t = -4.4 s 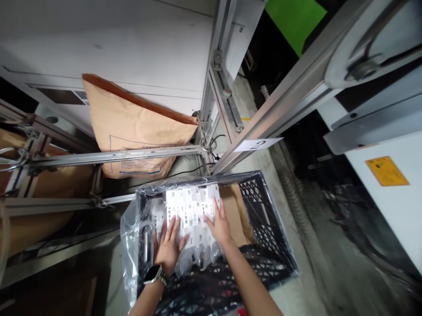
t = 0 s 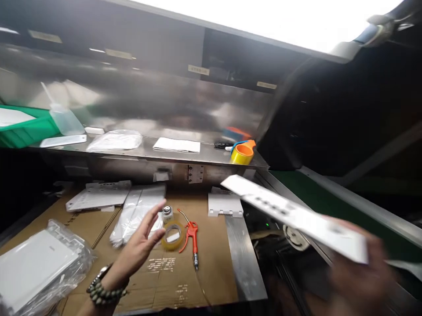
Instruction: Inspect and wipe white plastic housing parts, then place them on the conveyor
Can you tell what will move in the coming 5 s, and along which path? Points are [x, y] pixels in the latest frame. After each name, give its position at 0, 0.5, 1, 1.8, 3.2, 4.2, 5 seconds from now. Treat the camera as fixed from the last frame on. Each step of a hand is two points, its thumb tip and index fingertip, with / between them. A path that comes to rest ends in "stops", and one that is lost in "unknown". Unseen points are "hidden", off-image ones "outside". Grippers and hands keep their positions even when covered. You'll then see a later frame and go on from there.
white plastic housing with port cutouts: hidden [72, 271] [70, 264] [28, 244] [47, 248] hidden [49, 241]
small white wiping pad: hidden hidden hidden hidden [155, 198] [125, 217] [57, 249]

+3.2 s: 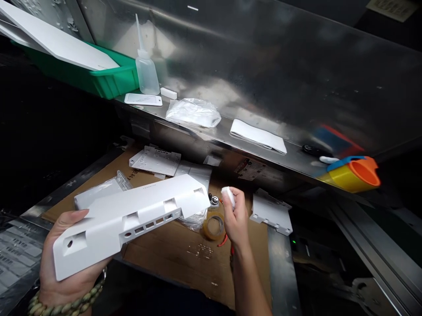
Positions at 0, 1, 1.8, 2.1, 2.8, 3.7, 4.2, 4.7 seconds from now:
white plastic housing with port cutouts: [132, 219] hidden [142, 226] [146, 227] [152, 222] [174, 237] [162, 239] [175, 226]
small white wiping pad: [228, 196] [217, 224] [160, 253] [157, 264] [226, 233] [249, 223] [263, 226] [224, 230]
right hand: [226, 196]/[225, 192] [207, 215]/[207, 215] [154, 250]/[154, 241] [155, 252]/[152, 250] [217, 239]/[221, 229] [251, 227]/[246, 219] [260, 229]/[262, 223] [221, 231]/[222, 226]

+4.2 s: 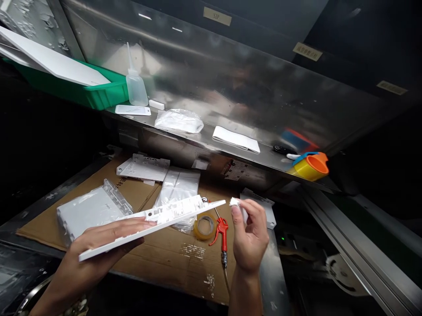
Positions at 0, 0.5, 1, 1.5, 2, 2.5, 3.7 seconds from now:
white plastic housing with port cutouts: [155, 224] [166, 213] [164, 213] [174, 196] [162, 196] [157, 200] hidden
small white wiping pad: [237, 206] [207, 212] [212, 203] [205, 212] [131, 247] [161, 233] [223, 198]
left hand: [139, 237]/[152, 229] [156, 225]/[165, 214] [154, 226]/[162, 215] [97, 200]/[134, 175] [140, 183]/[143, 170] [114, 188]/[134, 174] unknown
right hand: [235, 209]/[236, 204] [205, 214]/[205, 209] [204, 203]/[207, 198] [201, 219]/[202, 210] [150, 247]/[139, 237] [173, 236]/[167, 227] [221, 200]/[218, 195]

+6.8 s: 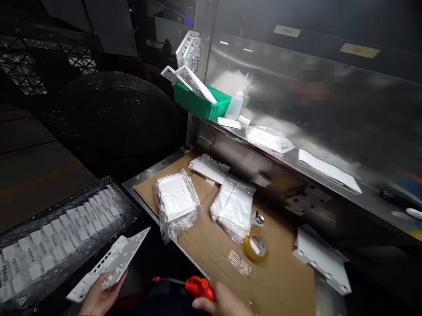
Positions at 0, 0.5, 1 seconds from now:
red air blow gun: [198, 288] [269, 270] [288, 269]
right hand: [195, 305]/[201, 298] [269, 267]/[257, 274] [284, 276]/[269, 268]

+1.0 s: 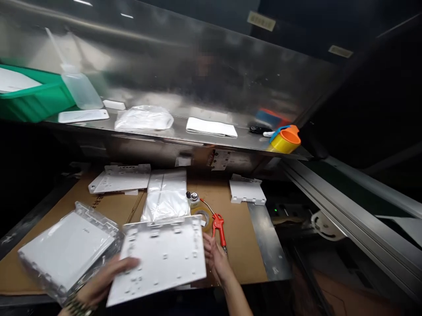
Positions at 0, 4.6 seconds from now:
left hand: [152, 252]/[158, 249] [180, 210]/[175, 209]
right hand: [214, 236]/[207, 237] [191, 219]/[183, 223]

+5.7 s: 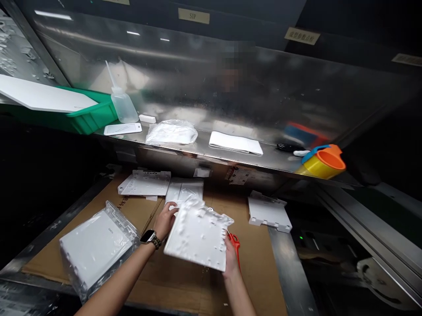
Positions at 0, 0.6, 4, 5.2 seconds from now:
white plastic housing with port cutouts: [198, 237] [208, 247] hidden [76, 254]
white plastic housing with port cutouts: hidden hidden [138, 278] [167, 271]
left hand: [183, 213]/[182, 208] [190, 206]/[194, 198] [66, 309]/[110, 236] outside/[120, 241]
right hand: [225, 230]/[214, 226] [226, 269]/[226, 253] [229, 268]/[227, 256] [232, 265]/[228, 252]

